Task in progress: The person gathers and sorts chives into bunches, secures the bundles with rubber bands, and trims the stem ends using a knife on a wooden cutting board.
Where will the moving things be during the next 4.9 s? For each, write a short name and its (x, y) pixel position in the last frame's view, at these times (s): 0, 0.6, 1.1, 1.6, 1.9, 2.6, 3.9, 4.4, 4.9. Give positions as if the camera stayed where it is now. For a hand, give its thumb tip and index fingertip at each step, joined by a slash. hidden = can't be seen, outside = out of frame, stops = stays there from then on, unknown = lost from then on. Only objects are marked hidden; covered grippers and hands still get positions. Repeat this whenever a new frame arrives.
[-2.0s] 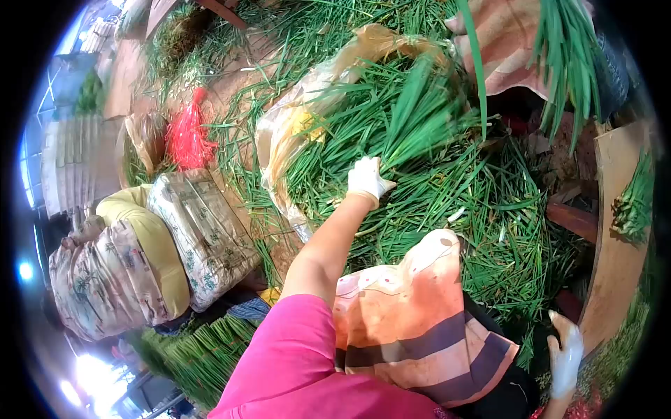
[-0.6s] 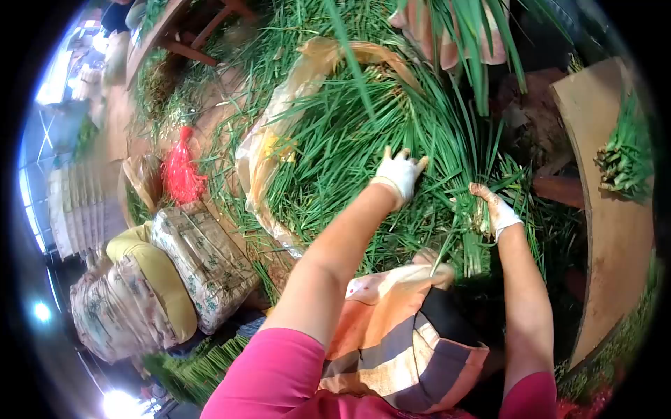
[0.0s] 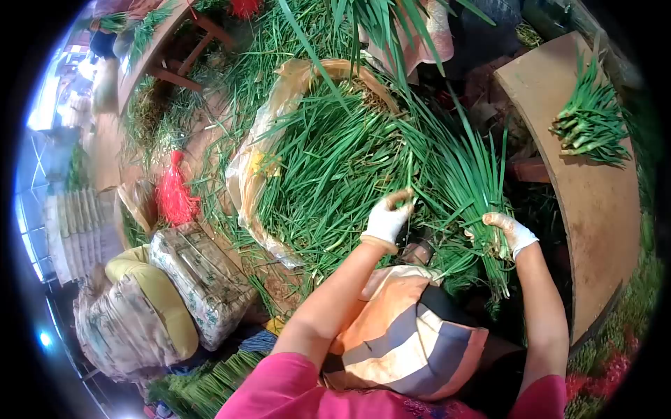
bunch of green chives: (474, 194) (497, 214) hidden (613, 271) (624, 281) (631, 255) hidden hidden hidden
left hand: (411, 205)/(407, 192) (406, 189)/(398, 185) (273, 234)/(283, 228) unknown
right hand: (486, 219)/(476, 220) (512, 277)/(500, 272) (602, 383)/(601, 343) (595, 315)/(605, 300) (602, 321)/(606, 306) (613, 280)/(613, 263) unknown

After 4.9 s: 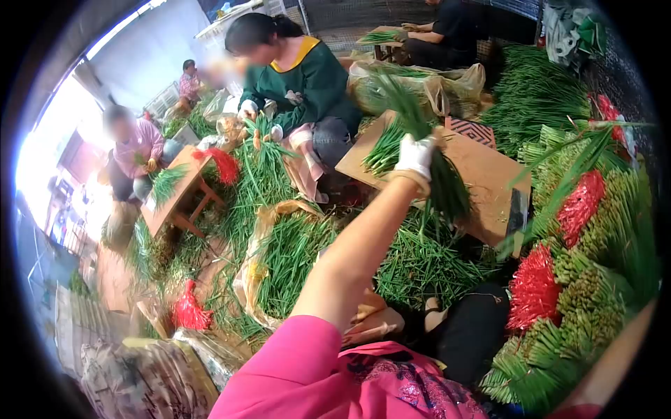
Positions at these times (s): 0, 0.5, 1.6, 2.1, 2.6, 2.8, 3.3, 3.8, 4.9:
bunch of green chives: (435, 162) (373, 218) (305, 289) (309, 288) (302, 292) (299, 298) (294, 294) (297, 300) (327, 293)
left hand: (432, 128)/(431, 130) (372, 145)/(398, 139) (237, 259)/(241, 250) (245, 256)/(245, 254) (246, 259)/(247, 257) (238, 270)/(240, 263) (235, 271)/(237, 262) (237, 272)/(239, 262) (238, 264)/(235, 246)

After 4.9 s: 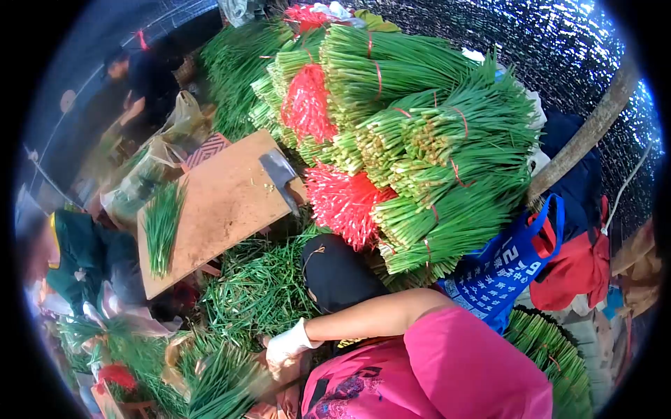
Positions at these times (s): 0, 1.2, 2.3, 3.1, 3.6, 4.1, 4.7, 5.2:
bunch of green chives: (222, 385) (136, 308) (155, 345) (218, 359) (256, 334) (288, 356) (276, 372) (258, 373)
left hand: outside outside/(147, 390) (185, 362)/(178, 349) (266, 374)/(239, 355) (313, 364)/(289, 337) (275, 397)/(244, 370) (247, 382)/(259, 355) (236, 382)/(258, 357)
right hand: (273, 365)/(274, 367) (180, 343)/(164, 329) (204, 285)/(197, 275) (228, 292)/(227, 272) (268, 289)/(255, 286) (284, 292)/(263, 302) (228, 320)/(217, 341) (255, 338)/(253, 338)

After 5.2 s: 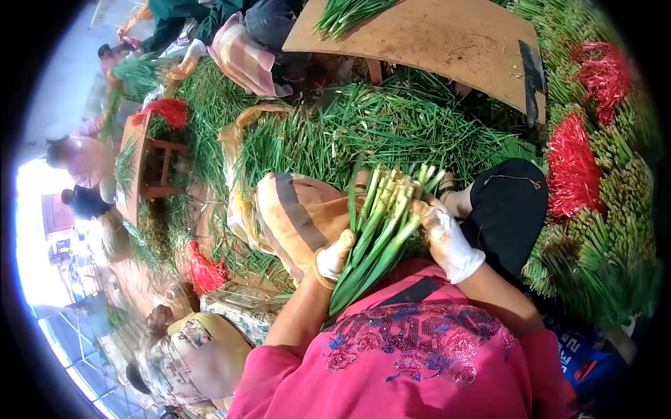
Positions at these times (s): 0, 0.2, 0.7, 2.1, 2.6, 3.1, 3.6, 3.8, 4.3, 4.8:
bunch of green chives: (375, 239) (364, 239) (326, 239) (339, 223) (328, 220) (308, 226) (334, 227) (310, 227) (307, 223) (277, 254)
left hand: (341, 231)/(380, 214) (328, 230)/(385, 213) (268, 218)/(308, 185) (301, 212)/(343, 197) (310, 223)/(339, 180) (282, 223)/(318, 194) (319, 215)/(334, 177) (309, 206)/(326, 175) (289, 203)/(302, 170) (239, 236)/(259, 195)
right hand: (420, 203)/(407, 195) (425, 184)/(421, 188) (465, 127)/(448, 113) (528, 60)/(512, 46) (410, 137)/(403, 152) (550, 55)/(526, 53) (381, 160)/(378, 153) (450, 98)/(441, 106) (436, 106)/(422, 123) (560, 47)/(551, 49)

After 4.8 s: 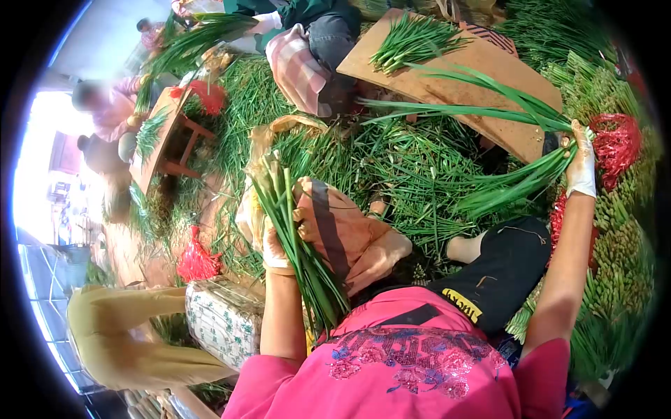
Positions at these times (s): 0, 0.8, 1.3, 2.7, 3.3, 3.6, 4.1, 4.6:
bunch of green chives: (299, 251) (357, 227) (359, 228) (362, 245) (335, 211) (402, 213) (406, 219) (397, 216)
left hand: (270, 225)/(295, 194) (358, 209)/(370, 199) (362, 203)/(378, 195) (355, 216)/(375, 207) (332, 188)/(346, 170) (395, 201)/(409, 189) (417, 222)/(422, 204) (392, 208)/(406, 203)
right hand: (578, 118)/(569, 119) (428, 185)/(414, 197) (383, 255)/(375, 247) (440, 240)/(444, 234) (570, 115)/(568, 95) (423, 180)/(425, 179) (461, 161)/(457, 152) (483, 159)/(474, 157)

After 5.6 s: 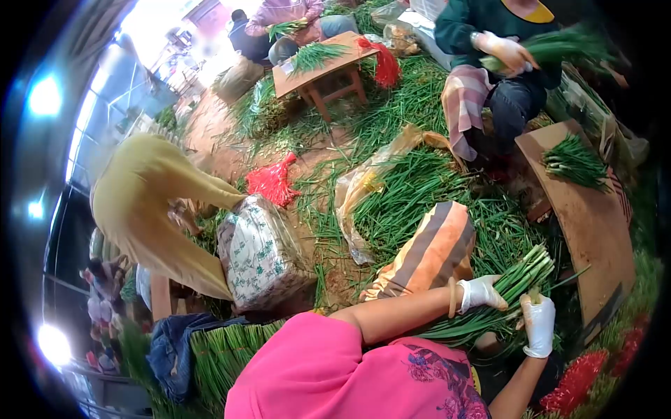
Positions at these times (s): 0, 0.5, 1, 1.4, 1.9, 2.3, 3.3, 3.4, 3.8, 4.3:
bunch of green chives: (498, 293) (480, 263) (508, 296) (495, 266) (497, 290) (493, 269) (507, 349) (507, 350) (507, 346) (513, 307)
left hand: (507, 307)/(519, 284) (493, 265)/(503, 263) (501, 311)/(507, 273) (492, 279)/(508, 271) (484, 299)/(499, 282) (486, 273)/(500, 261) (523, 343)/(531, 316) (520, 347)/(529, 321) (507, 344)/(520, 322) (509, 319)/(518, 301)
right hand: (522, 300)/(525, 296) (598, 285)/(604, 273) (532, 271)/(533, 268) (570, 268)/(583, 254) (546, 274)/(547, 271) (562, 288)/(565, 276) (545, 361)/(556, 343) (543, 366)/(554, 350) (529, 359)/(535, 351) (566, 324)/(569, 317)

